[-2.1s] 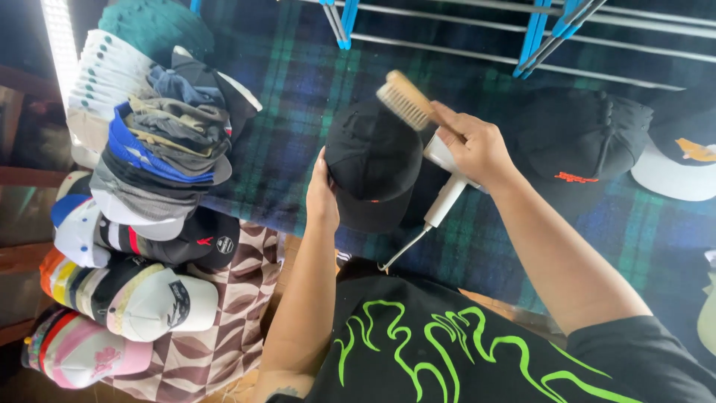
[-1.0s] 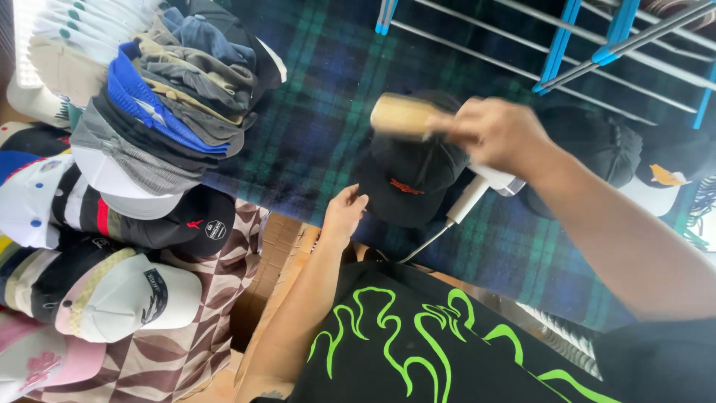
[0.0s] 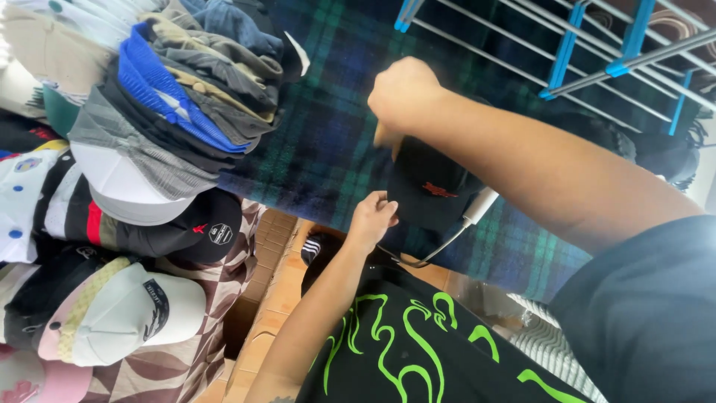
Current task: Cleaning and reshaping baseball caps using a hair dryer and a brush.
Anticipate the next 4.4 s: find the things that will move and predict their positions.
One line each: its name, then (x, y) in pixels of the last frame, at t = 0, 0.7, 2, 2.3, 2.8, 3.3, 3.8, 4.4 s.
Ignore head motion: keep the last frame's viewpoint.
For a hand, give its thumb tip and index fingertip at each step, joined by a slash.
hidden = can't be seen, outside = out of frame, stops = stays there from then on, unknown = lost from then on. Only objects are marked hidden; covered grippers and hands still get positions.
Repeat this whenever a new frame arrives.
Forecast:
wooden bristle brush: (388, 137) (506, 97) (471, 238) (495, 180) (477, 229) (443, 208) (454, 214) (456, 219)
left hand: (395, 202)/(392, 196) (394, 201)/(389, 194) (395, 177)/(394, 177) (395, 181)/(396, 180) (399, 181)/(398, 179) (380, 184)/(385, 184) (387, 179)/(390, 180) (386, 188)/(388, 184)
right hand: (374, 144)/(399, 119) (516, 93)/(519, 92) (478, 268)/(481, 249) (498, 209)/(501, 192) (493, 246)/(492, 233) (465, 219)/(469, 227) (479, 230)/(481, 223) (477, 239)/(477, 226)

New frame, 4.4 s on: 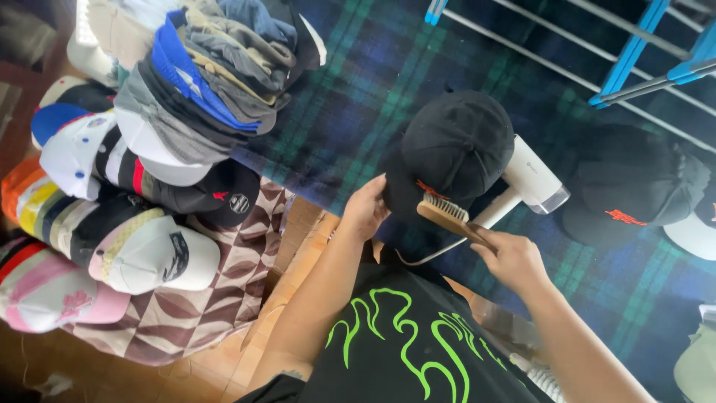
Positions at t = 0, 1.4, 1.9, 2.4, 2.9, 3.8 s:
wooden bristle brush: (454, 222) (395, 173) (418, 178) (459, 185) (513, 189) (447, 234)
left hand: (383, 179)/(388, 176) (392, 208)/(395, 206) (391, 206)/(395, 202) (390, 194)/(393, 188) stops
right hand: (473, 247)/(477, 233) (401, 207)/(401, 192) (433, 222)/(425, 197) (467, 230)/(473, 209) (501, 227)/(514, 212) (439, 268)/(450, 255)

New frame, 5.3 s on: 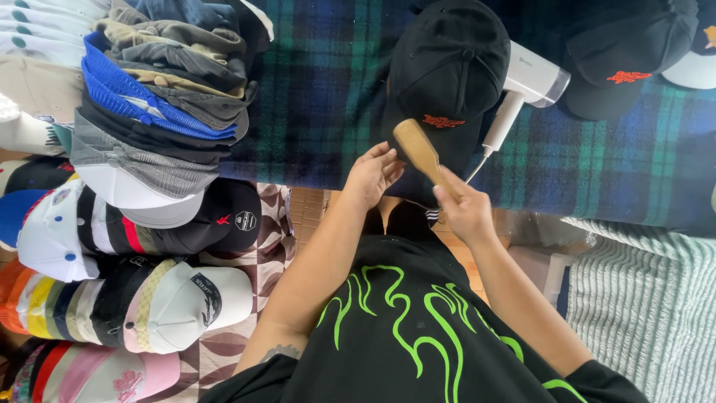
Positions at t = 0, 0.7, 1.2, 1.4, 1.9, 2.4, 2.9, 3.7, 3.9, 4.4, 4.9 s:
wooden bristle brush: (424, 158) (399, 136) (453, 163) (469, 163) (503, 119) (464, 196) (407, 166) (564, 146) (574, 126) (564, 137) (564, 137)
white hair dryer (handheld steamer): (528, 81) (528, 81) (528, 81) (528, 81) (528, 81) (528, 81) (528, 81) (528, 81) (528, 81) (528, 81) (552, 68)
left hand: (395, 151)/(397, 143) (356, 147)/(390, 150) (362, 137)/(392, 144) (391, 141)/(398, 146) (397, 139)/(398, 142) (395, 139)/(397, 144) (372, 138)/(387, 146) (370, 139)/(376, 138) (376, 108)/(359, 96) (459, 63)/(425, 47) (461, 39)/(443, 21)
right hand: (437, 191)/(441, 170) (414, 161)/(416, 147) (470, 200)/(470, 180) (480, 193)/(482, 177) (496, 143)/(495, 134) (466, 226)/(466, 212) (410, 200)/(414, 181) (544, 193)/(559, 164) (544, 179)/(565, 144) (498, 136)/(512, 121) (540, 115)/(547, 98)

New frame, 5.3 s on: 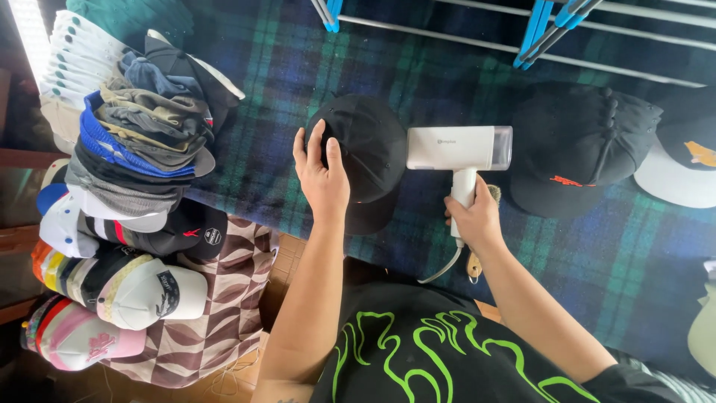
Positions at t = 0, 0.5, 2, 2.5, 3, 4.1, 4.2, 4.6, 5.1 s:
white hair dryer (handheld steamer): (461, 154) (466, 149) (347, 47) (345, 54) (271, 90) (278, 98) (272, 86) (328, 41) (417, 56)
left hand: (333, 141)/(322, 123) (330, 141)/(323, 122) (307, 152)/(303, 129) (306, 177)/(297, 160) (302, 187)/(303, 172) (310, 202)/(314, 191) (309, 201)/(312, 192) (313, 202)/(316, 191) (315, 202)/(316, 191)
right hand: (447, 199)/(468, 174) (455, 197)/(476, 166) (403, 79)/(377, 32) (395, 95)/(368, 41) (310, 111)/(279, 67) (272, 86)/(277, 67) (276, 73)/(286, 64) (345, 41)/(347, 9) (449, 84)/(444, 50)

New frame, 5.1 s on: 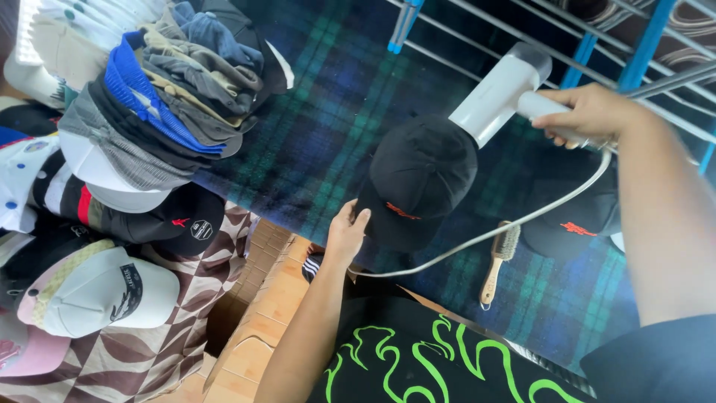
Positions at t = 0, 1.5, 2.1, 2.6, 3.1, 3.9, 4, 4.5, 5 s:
white hair dryer (handheld steamer): (503, 96) (470, 255) (430, 265) (386, 252) (340, 217) (362, 242) (374, 254) (440, 273) (461, 264)
left hand: (366, 209)/(358, 199) (369, 219)/(367, 214) (370, 224)/(369, 218) (360, 219)/(362, 214) (332, 199)/(341, 208) (333, 214)/(349, 215) (341, 219)/(346, 217) (365, 212)/(370, 208) (367, 212)/(370, 207)
right hand: (539, 127)/(529, 98) (432, 272)/(437, 270) (388, 265)/(404, 261) (339, 252)/(348, 248) (323, 251)/(343, 231) (351, 273)/(367, 270) (356, 280)/(376, 268) (413, 280)/(405, 295) (437, 268)/(432, 277)

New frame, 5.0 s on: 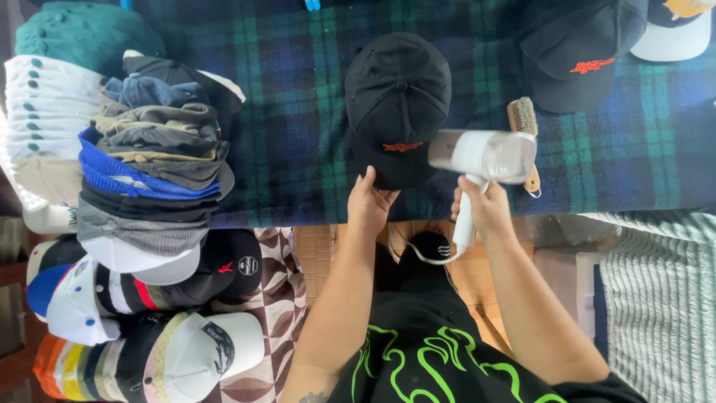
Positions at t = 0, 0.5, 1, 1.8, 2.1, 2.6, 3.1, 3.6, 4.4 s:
white hair dryer (handheld steamer): (481, 160) (478, 157) (482, 155) (347, 165) (330, 161) (451, 183) (461, 190) (502, 131) (481, 78)
left hand: (370, 167)/(372, 161) (371, 166)/(373, 159) (372, 168)/(375, 160) (348, 174)/(373, 162) (350, 176)/(371, 165) (367, 172)/(375, 169) (366, 172)/(377, 170) (367, 173)/(374, 169) (413, 197)/(411, 197)
right hand: (460, 178)/(460, 189) (459, 178)/(462, 184) (464, 181)/(467, 185) (339, 198)/(370, 188) (333, 190)/(360, 179) (441, 212)/(444, 207) (448, 213)/(449, 215) (492, 149)/(488, 158) (467, 85)/(475, 107)

